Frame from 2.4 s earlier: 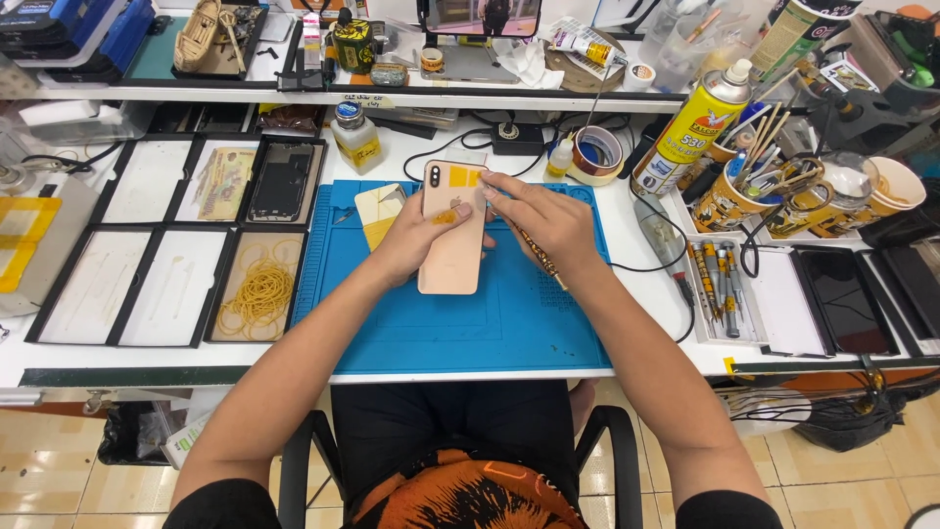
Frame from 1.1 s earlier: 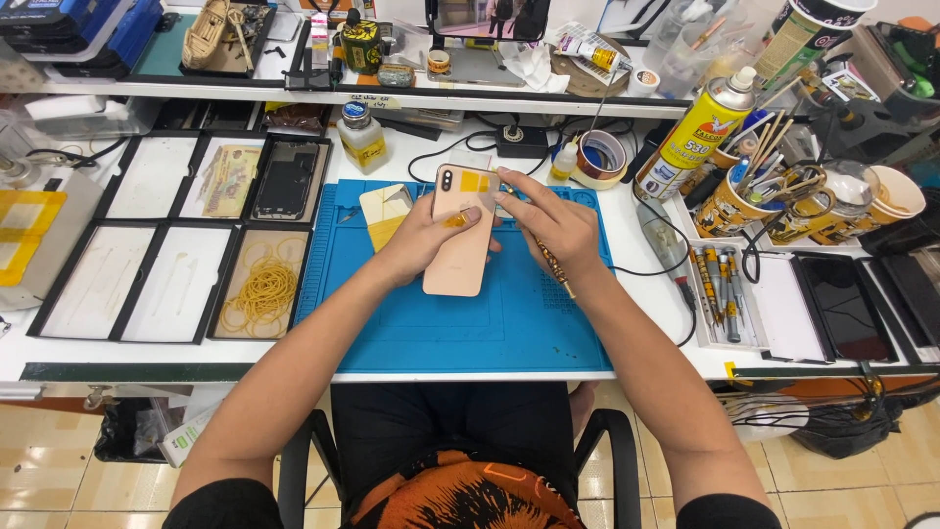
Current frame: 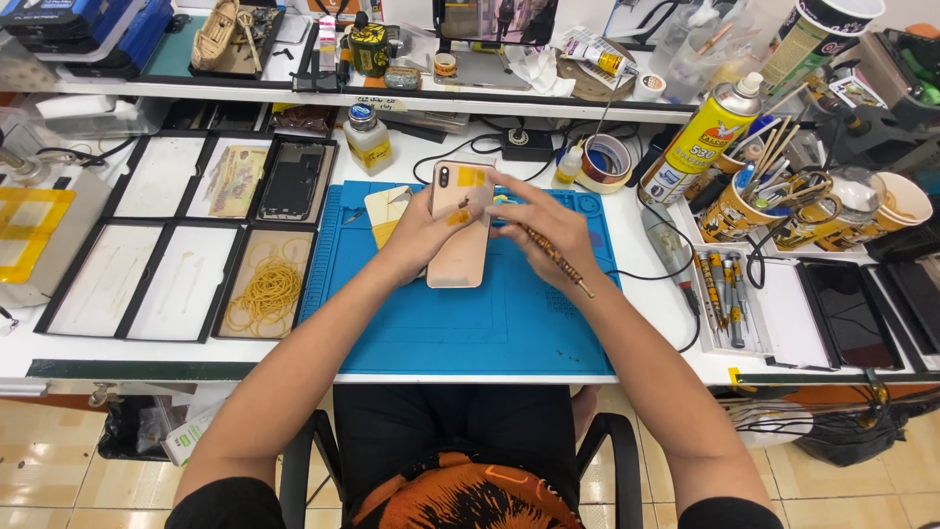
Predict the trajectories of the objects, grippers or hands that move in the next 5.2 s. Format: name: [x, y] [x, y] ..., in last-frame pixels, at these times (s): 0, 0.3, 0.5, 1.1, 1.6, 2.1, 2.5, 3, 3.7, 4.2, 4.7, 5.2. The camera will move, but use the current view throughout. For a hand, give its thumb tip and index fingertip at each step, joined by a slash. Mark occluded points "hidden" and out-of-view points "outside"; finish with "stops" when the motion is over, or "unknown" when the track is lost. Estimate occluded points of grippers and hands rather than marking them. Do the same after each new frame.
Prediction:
rose gold iPhone: [460, 226] [469, 246] [471, 244] [484, 253] [480, 263] stops
orange and black precision screwdriver: [557, 259] [570, 159] [544, 198] [516, 261] stops
scrap of amber tape: [457, 217] [466, 225] [470, 241] [469, 244] hidden hidden hidden hidden hidden hidden hidden hidden
left hand: [486, 211]/[479, 196] [485, 226]/[475, 181] [482, 240]/[469, 188] [479, 238]/[470, 199] [462, 239]/[477, 179] [461, 256]/[489, 194] [477, 255]/[492, 200] [484, 249]/[500, 198] [491, 220]/[494, 197] [490, 218]/[493, 204] [488, 211]/[491, 198] [441, 180]/[440, 168]
right hand: [491, 211]/[481, 204] [544, 178]/[533, 190] [527, 211]/[530, 208] [512, 256]/[534, 267] [462, 248]/[450, 220] [465, 245]/[460, 240] [471, 247]/[475, 245] [477, 238]/[485, 239] [494, 208]/[498, 197] [494, 212]/[487, 216] [497, 210]/[495, 201] [523, 191]/[514, 180]

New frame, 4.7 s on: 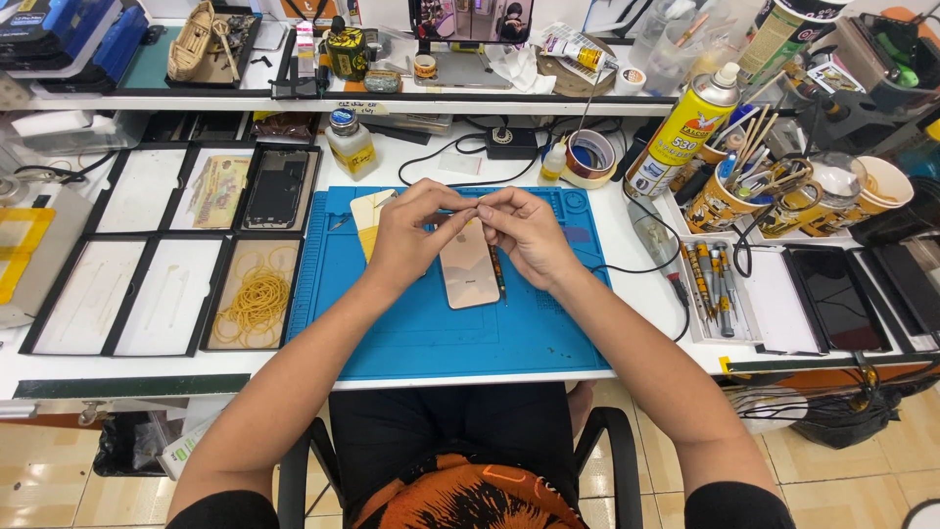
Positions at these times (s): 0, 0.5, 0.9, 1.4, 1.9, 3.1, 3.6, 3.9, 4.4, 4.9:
rose gold iPhone: [467, 262] [467, 262] [467, 262] [467, 262] [467, 262] [471, 251] [490, 201] [473, 195] [457, 232] [450, 231]
orange and black precision screwdriver: [496, 264] [496, 264] [496, 264] [496, 264] [496, 264] [555, 181] [614, 201] [583, 208] [533, 259] [516, 264]
small silver razor blade: hidden hidden [512, 213] hidden hidden hidden hidden hidden hidden [464, 201]
left hand: [471, 212]/[474, 199] [423, 182]/[421, 171] outside [176, 437]/[160, 434] [15, 515]/[55, 505] [505, 273]/[464, 242] [499, 201]/[493, 160] [484, 203]/[467, 158] [460, 177]/[465, 162] [405, 170]/[464, 161]
right hand: [482, 210]/[480, 201] [506, 191]/[496, 179] [495, 215]/[497, 215] [487, 247]/[495, 218] [482, 238]/[495, 224] [533, 208]/[547, 163] [597, 155]/[537, 168] [533, 170]/[522, 159] [500, 198]/[488, 175] [474, 208]/[469, 188]

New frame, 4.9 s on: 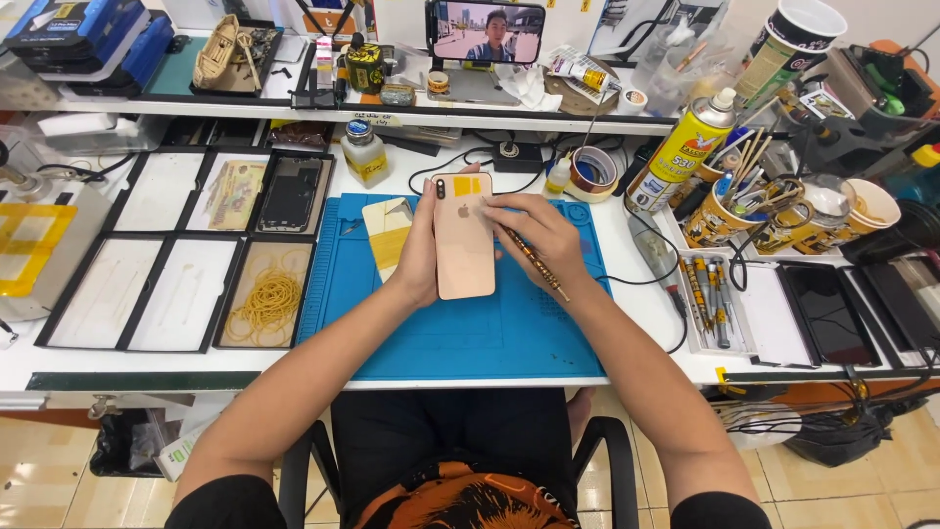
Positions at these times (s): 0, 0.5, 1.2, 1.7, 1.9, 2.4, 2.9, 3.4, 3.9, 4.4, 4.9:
orange and black precision screwdriver: [535, 262] [528, 266] [533, 275] [532, 267] [536, 268] [546, 265] [544, 262] [546, 260] [551, 263] [546, 272] [536, 283]
left hand: [425, 177]/[478, 171] [427, 178]/[481, 183] [445, 181]/[491, 190] [451, 184]/[485, 198] [453, 185]/[489, 200] [461, 191]/[491, 200] [484, 216]/[463, 190] [486, 217]/[464, 192] [487, 220]/[474, 193] [476, 213]/[458, 197] [470, 203]/[459, 194]
right hand: [488, 214]/[484, 195] [489, 223]/[475, 207] [488, 229]/[478, 208] [493, 222]/[480, 206] [494, 225]/[481, 207] [493, 216]/[483, 202] [490, 213]/[477, 201] [488, 221]/[482, 207] [493, 217]/[485, 204] [485, 230]/[478, 220] [471, 249]/[458, 244]

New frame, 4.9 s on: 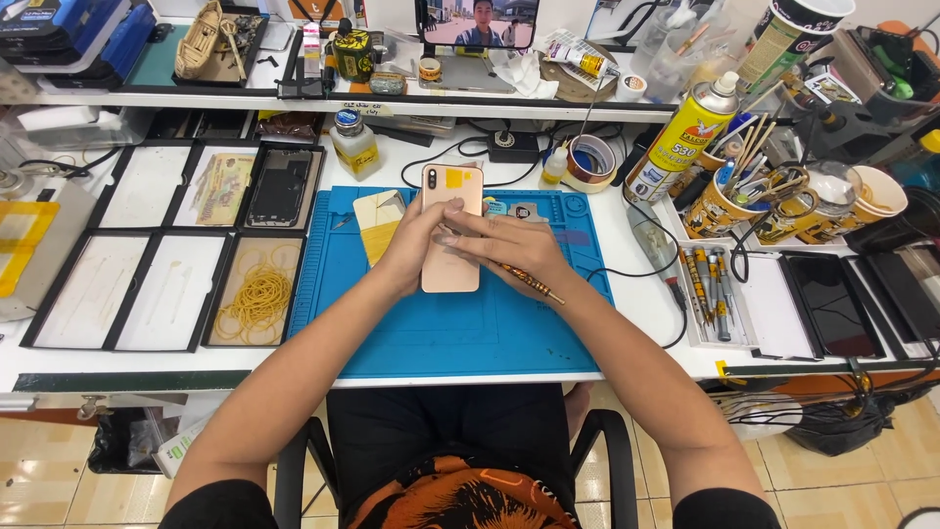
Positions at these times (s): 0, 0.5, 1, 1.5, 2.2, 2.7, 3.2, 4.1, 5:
orange and black precision screwdriver: [529, 279] [544, 255] [534, 258] [534, 257] [533, 265] [538, 266] [540, 285] [541, 265] [538, 262]
left hand: [461, 197]/[451, 187] [470, 202]/[465, 186] [483, 210]/[465, 187] [483, 212]/[465, 189] [479, 212]/[471, 189] [477, 212]/[472, 194] [465, 208]/[453, 190] [462, 201]/[463, 183] [468, 221]/[466, 188]
right hand: [461, 245]/[447, 240] [484, 207]/[472, 189] [485, 212]/[475, 183] [485, 212]/[474, 193] [492, 212]/[474, 196] [495, 207]/[475, 191] [475, 235]/[459, 225] [484, 216]/[469, 203] [484, 212]/[469, 197]

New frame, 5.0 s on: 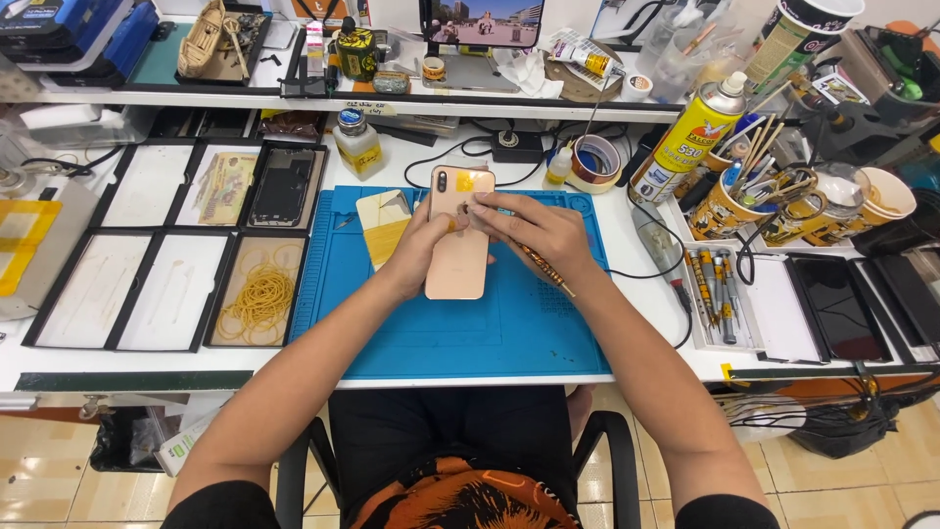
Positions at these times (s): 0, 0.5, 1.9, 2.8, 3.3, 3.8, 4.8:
orange and black precision screwdriver: [543, 264] [542, 267] [548, 282] [554, 265] [538, 264] [533, 266] [548, 290]
left hand: [472, 223]/[470, 189] [481, 234]/[479, 193] [478, 221]/[470, 189] [476, 219]/[467, 179] [482, 244]/[474, 184] [481, 242]/[483, 194] [472, 213]/[451, 184]
right hand: [489, 214]/[473, 199] [489, 216]/[473, 204] [489, 223]/[469, 204] [483, 230]/[474, 221] [477, 214]/[468, 196] [485, 213]/[473, 194] [477, 246]/[466, 234]

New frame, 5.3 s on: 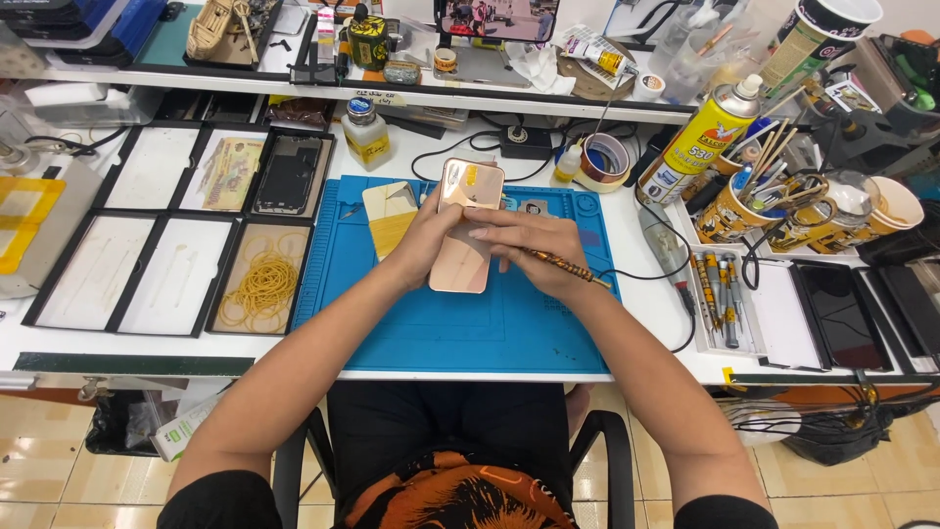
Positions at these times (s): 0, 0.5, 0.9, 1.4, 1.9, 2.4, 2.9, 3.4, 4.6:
orange and black precision screwdriver: [564, 264] [546, 263] [547, 264] [543, 266] [550, 262] [549, 261] [548, 263] [551, 262] [567, 256]
left hand: [479, 202]/[461, 173] [491, 221]/[483, 172] [490, 236]/[496, 188] [489, 232]/[496, 194] [496, 233]/[502, 193] [494, 230]/[493, 192] [490, 233]/[495, 192] [490, 233]/[494, 194] [481, 215]/[469, 178]
right hand: [489, 243]/[475, 235] [486, 216]/[476, 203] [488, 219]/[476, 202] [493, 222]/[480, 202] [501, 217]/[485, 203] [494, 217]/[482, 199] [496, 222]/[480, 203] [499, 215]/[481, 203] [499, 225]/[486, 217]

